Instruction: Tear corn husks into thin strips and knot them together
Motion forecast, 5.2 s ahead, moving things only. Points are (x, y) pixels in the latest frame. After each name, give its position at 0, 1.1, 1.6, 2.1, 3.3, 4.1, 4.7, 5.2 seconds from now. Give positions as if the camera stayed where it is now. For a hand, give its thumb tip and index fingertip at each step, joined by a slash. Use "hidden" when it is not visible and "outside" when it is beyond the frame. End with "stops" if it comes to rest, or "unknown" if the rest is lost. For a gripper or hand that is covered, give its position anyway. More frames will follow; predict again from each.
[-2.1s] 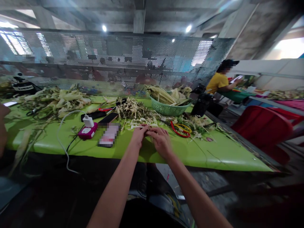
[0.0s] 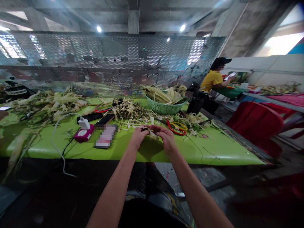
right hand: (156, 133)/(152, 127) (152, 135)/(149, 132) (153, 130)/(151, 130) (156, 129)/(156, 130) (152, 130)/(152, 130) (157, 128)/(159, 128) (154, 130)/(148, 124) (152, 131)/(149, 129)

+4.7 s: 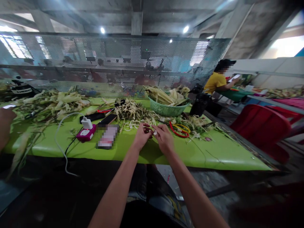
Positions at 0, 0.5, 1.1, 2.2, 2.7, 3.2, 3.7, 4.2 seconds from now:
right hand: (156, 132)/(151, 125) (154, 133)/(152, 130) (154, 131)/(151, 132) (154, 130)/(153, 128) (155, 129)/(150, 129) (155, 130)/(154, 131) (155, 130)/(148, 129) (154, 129)/(153, 131)

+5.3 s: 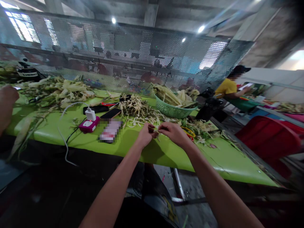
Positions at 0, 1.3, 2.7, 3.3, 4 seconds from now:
knotted corn husk strips: (156, 131) (156, 130) (152, 124) (153, 126) (157, 127)
left hand: (162, 133)/(153, 128) (162, 133)/(153, 128) (152, 124)/(149, 120) (152, 125)/(149, 118) unknown
right hand: (160, 130)/(159, 132) (160, 130)/(157, 130) (153, 130)/(153, 130) (152, 133)/(153, 135) (158, 127)/(157, 127)

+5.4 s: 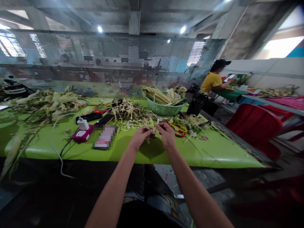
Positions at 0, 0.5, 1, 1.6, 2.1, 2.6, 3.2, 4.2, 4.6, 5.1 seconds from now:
left hand: (154, 130)/(152, 130) (149, 127)/(149, 128) (148, 127)/(146, 130) (153, 131)/(152, 136) (154, 136)/(153, 138) (149, 127)/(149, 128) (151, 128)/(149, 126) (151, 127)/(148, 131) (153, 130)/(150, 133) (150, 128)/(149, 130)
right hand: (156, 125)/(157, 127) (153, 129)/(154, 132) (155, 128)/(158, 132) (156, 127)/(158, 130) (151, 130)/(152, 130) (158, 125)/(161, 120) (149, 130)/(150, 131) (154, 127)/(153, 129) (155, 127)/(155, 129) (153, 127)/(153, 131)

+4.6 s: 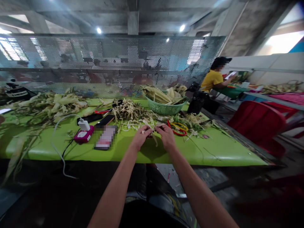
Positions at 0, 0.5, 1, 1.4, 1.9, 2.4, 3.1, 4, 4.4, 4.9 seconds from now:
left hand: (154, 129)/(151, 133) (151, 128)/(149, 129) (151, 128)/(149, 131) (148, 126)/(146, 129) (152, 127)/(150, 132) (154, 132)/(152, 134) (154, 135)/(154, 137) (154, 136)/(153, 138) (148, 125)/(150, 126) (149, 126)/(149, 129)
right hand: (155, 126)/(156, 128) (154, 127)/(154, 131) (151, 130)/(152, 131) (150, 130)/(152, 132) (155, 127)/(157, 129) (156, 127)/(157, 127) (154, 127)/(154, 128) (151, 128)/(150, 128) stops

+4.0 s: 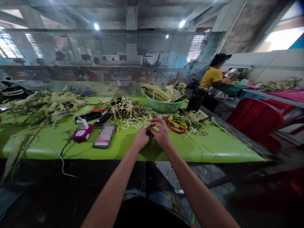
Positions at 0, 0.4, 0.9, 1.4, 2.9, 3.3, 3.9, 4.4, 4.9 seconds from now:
knotted corn husk strips: (148, 129) (148, 125) (148, 127) (147, 123) (150, 125) (151, 127) (150, 129) (146, 129) (143, 126)
left hand: (153, 134)/(153, 136) (147, 123)/(149, 124) (149, 124)/(148, 127) (146, 123)/(145, 123) (151, 126)/(150, 127) (153, 127)/(150, 127) (153, 129)/(154, 130) (147, 124)/(147, 126) (145, 123)/(145, 123)
right hand: (150, 126)/(149, 126) (152, 125)/(152, 128) (151, 126)/(151, 128) (154, 124)/(157, 125) (153, 125)/(153, 126) (154, 125)/(155, 125) (152, 126)/(153, 127) (150, 128)/(151, 130) (148, 133)/(142, 131)

